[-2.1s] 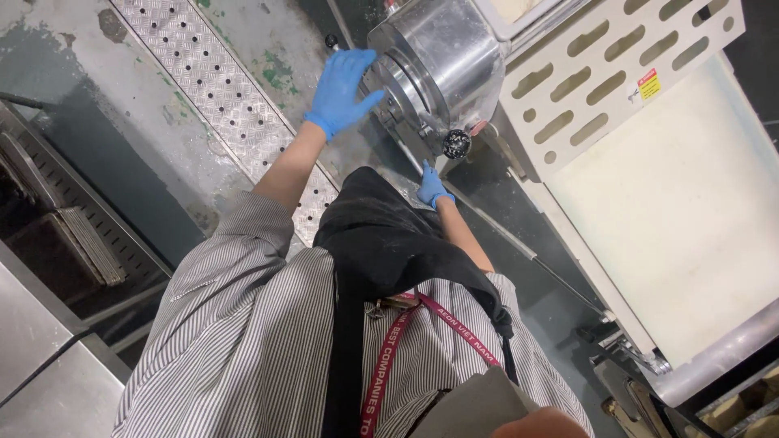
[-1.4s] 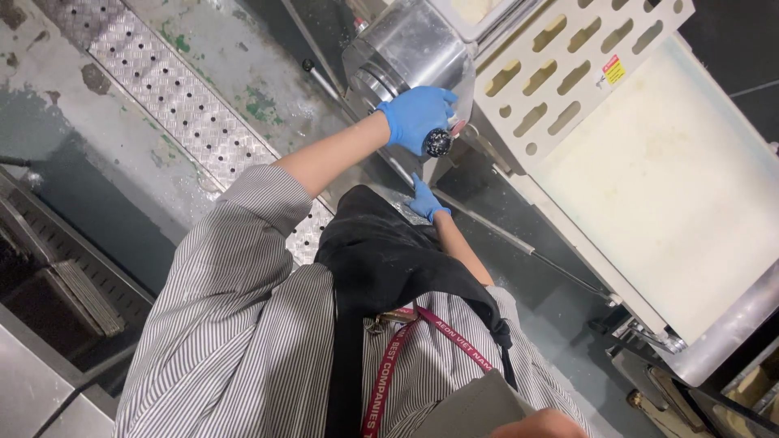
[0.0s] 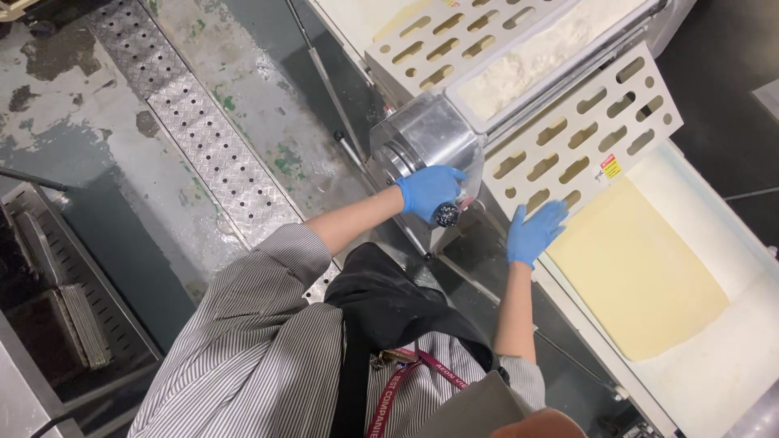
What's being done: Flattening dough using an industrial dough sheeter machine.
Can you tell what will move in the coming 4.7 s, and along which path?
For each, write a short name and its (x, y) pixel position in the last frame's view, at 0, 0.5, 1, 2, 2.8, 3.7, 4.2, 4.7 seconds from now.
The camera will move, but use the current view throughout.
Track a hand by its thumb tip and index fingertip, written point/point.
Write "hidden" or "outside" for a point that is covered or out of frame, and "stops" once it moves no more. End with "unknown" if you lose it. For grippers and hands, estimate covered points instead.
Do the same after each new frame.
metal control lever with ball tip: (414, 241) (414, 241) (416, 241) (417, 234) (433, 235) stops
left hand: (444, 216)/(440, 204) (441, 219)/(440, 206) (446, 219)/(442, 208) (445, 214)/(440, 208) (446, 214)/(442, 208) (451, 210)/(446, 204) (457, 208)/(447, 201) (459, 206)/(447, 200)
right hand: (520, 205)/(556, 199) (440, 247)/(457, 233) (408, 258)/(426, 235) (411, 251)/(423, 238) (526, 182)/(561, 169) (542, 177)/(569, 171) stops

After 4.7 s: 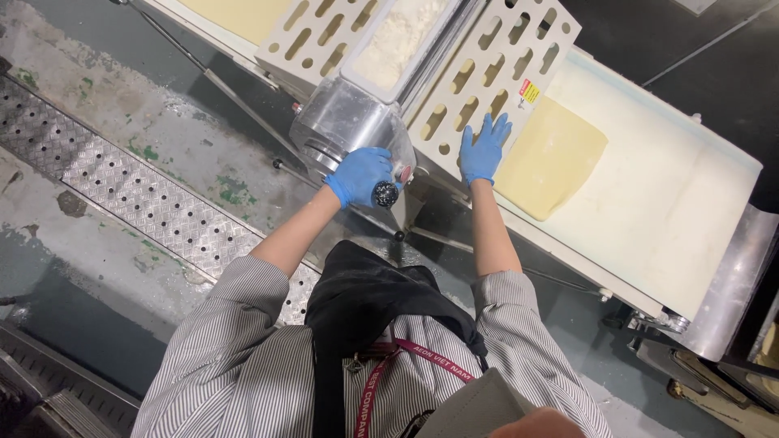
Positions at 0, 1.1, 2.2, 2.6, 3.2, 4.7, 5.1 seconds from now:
thickness adjustment handle with black knob: (385, 195) (387, 197) (365, 208) (357, 204) (321, 185) stops
metal control lever with ball tip: (380, 225) (380, 225) (369, 230) (349, 225) stops
left hand: (394, 190)/(381, 188) (394, 192)/(385, 190) (387, 201)/(375, 197) (381, 208)/(377, 200) (361, 208)/(356, 180) (433, 237)/(444, 218) (433, 254)/(438, 229)
right hand: (465, 129)/(488, 114) (410, 207)/(427, 184) (384, 247)/(384, 233) (386, 219)/(388, 214) (346, 84)/(360, 64) (612, 287)/(602, 296) (742, 323)/(731, 308)

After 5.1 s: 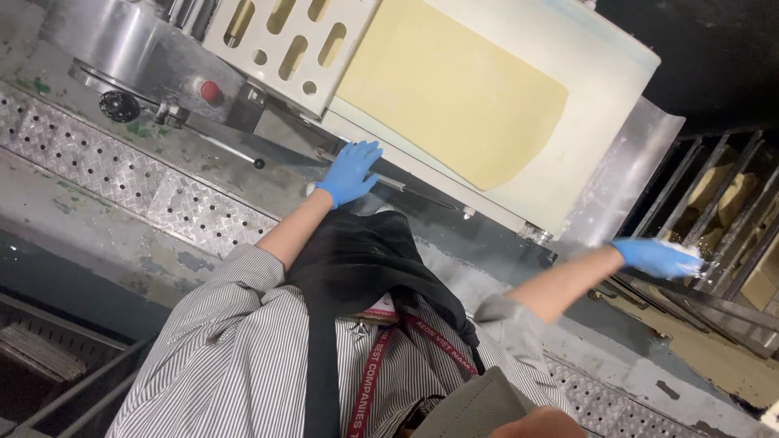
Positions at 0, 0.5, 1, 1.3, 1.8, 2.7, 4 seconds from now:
yellow dough sheet: (453, 95) (453, 95) (453, 95) (453, 95) (453, 95) (453, 95) (512, 141)
metal control lever with ball tip: (228, 148) (228, 148) (228, 148) (228, 148) (266, 154) (302, 131) (302, 131)
left hand: (376, 178)/(380, 151) (334, 185)/(326, 159) (320, 188)/(318, 180) (233, 261)/(240, 260) (271, 158)/(276, 163) (354, 174)/(357, 170) (459, 151)/(444, 123)
right hand: (688, 238)/(681, 223) (578, 94)/(574, 89) (523, 95)/(535, 81) (564, 161)/(600, 161) (422, 127)/(438, 91) (563, 141)/(599, 141) (448, 90)/(463, 90)

